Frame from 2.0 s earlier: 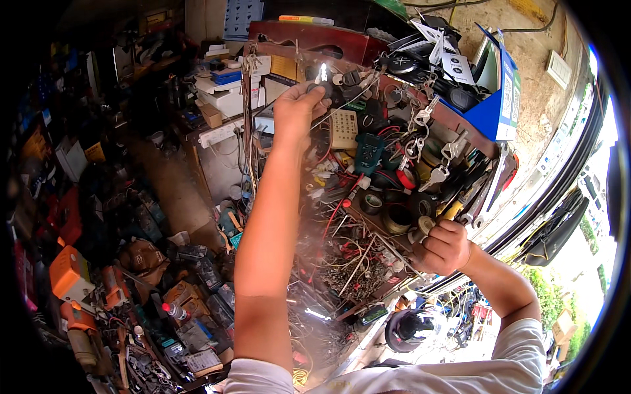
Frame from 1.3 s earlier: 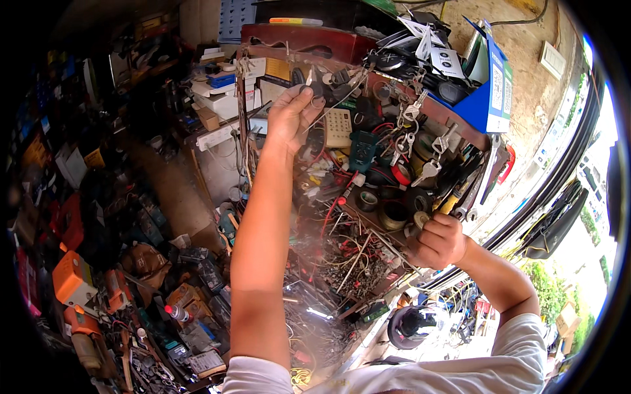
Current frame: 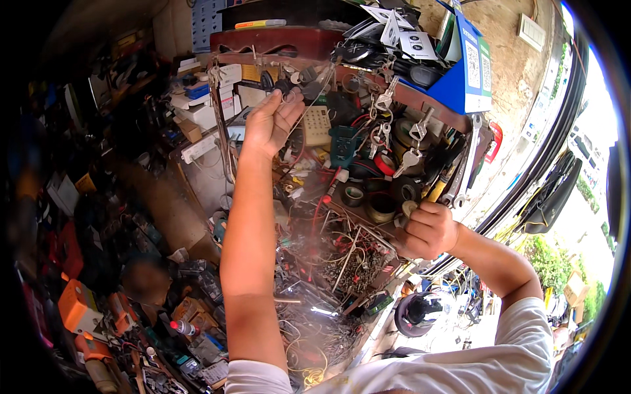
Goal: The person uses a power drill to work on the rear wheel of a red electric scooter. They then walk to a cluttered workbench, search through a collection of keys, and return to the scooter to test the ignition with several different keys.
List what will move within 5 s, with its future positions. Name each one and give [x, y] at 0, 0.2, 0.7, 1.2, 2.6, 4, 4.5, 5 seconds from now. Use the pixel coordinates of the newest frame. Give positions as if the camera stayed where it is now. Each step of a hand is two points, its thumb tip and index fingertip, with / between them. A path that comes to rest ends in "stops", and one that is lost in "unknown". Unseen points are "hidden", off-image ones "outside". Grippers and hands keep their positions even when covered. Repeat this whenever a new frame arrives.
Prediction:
black-headed key set with silver blade: [312, 87] [312, 87] [312, 87] [312, 87] [332, 99] [331, 98] [331, 96] [321, 93]
left hand: [278, 91]/[287, 91] [279, 89]/[289, 89] [277, 110]/[283, 111] [301, 99]/[294, 94] [326, 108]/[330, 106] [326, 112]/[322, 106] [329, 104]/[334, 104] [376, 141]/[373, 132]

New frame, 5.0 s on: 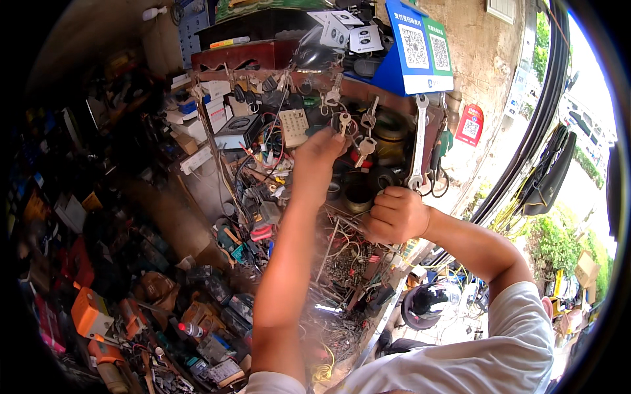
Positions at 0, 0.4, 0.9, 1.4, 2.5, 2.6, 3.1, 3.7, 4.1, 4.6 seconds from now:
bunch of black-headed keys on a ring: hidden hidden hidden hidden [286, 4] outside outside [265, 29] [323, 91] [339, 328]
left hand: [338, 135]/[338, 127] [334, 102]/[340, 106] [338, 105]/[349, 112] [300, 91]/[288, 81] outside outside outside outside [259, 8]/[270, 40] [270, 326]/[281, 314]
right hand: [370, 224]/[378, 220] [370, 221]/[378, 219] [369, 221]/[382, 220] [371, 222]/[383, 220] [371, 229]/[381, 227] [370, 230]/[382, 227] [368, 226]/[384, 225] [368, 227]/[384, 224] [363, 225]/[379, 220] [370, 329]/[333, 327]

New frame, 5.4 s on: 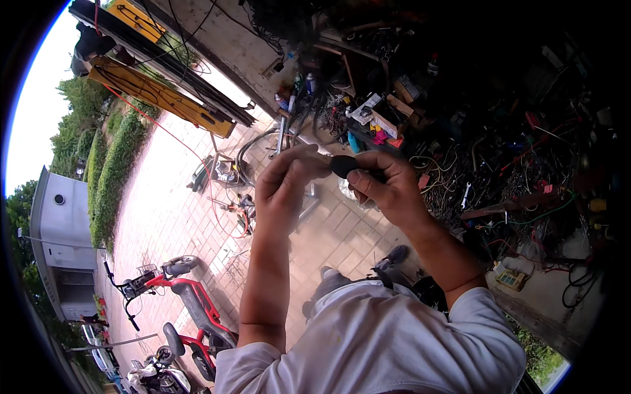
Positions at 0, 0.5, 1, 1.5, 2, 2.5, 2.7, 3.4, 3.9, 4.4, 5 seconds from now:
bunch of black-headed keys on a ring: [344, 169] [210, 273] [166, 323] [174, 374] [265, 366] [353, 287] [362, 211] [559, 36] hidden hidden hidden
left hand: [299, 164]/[310, 147] [201, 273]/[203, 268] [184, 333]/[186, 329] [188, 374]/[190, 372] [271, 362]/[276, 359] [355, 295]/[351, 291] [363, 216]/[359, 225] [558, 36]/[565, 47] unknown
right hand: [350, 178]/[345, 169] [212, 275]/[212, 272] [162, 320]/[164, 321] [170, 372]/[172, 375] [263, 372]/[269, 369] [331, 300]/[343, 294] [372, 279]/[376, 273] [428, 248]/[432, 249] [431, 274]/[433, 278] unknown

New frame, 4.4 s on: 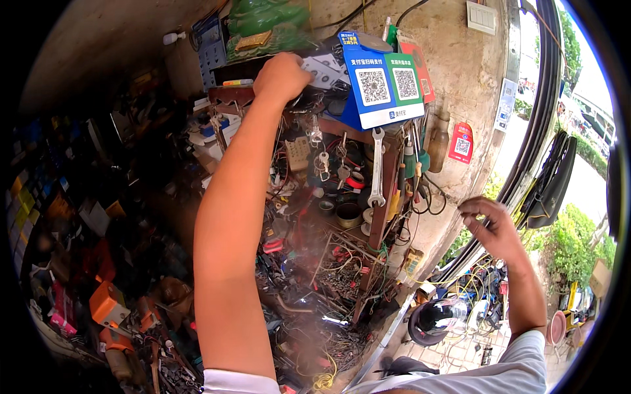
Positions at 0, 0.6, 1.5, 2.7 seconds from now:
bunch of white printed cards: [323, 69] outside [194, 22] hidden
left hand: [315, 75]/[302, 71] outside outside [312, 37]/[304, 39]
right hand: [469, 219]/[468, 210] outside [360, 52]/[351, 44] [403, 16]/[400, 5]

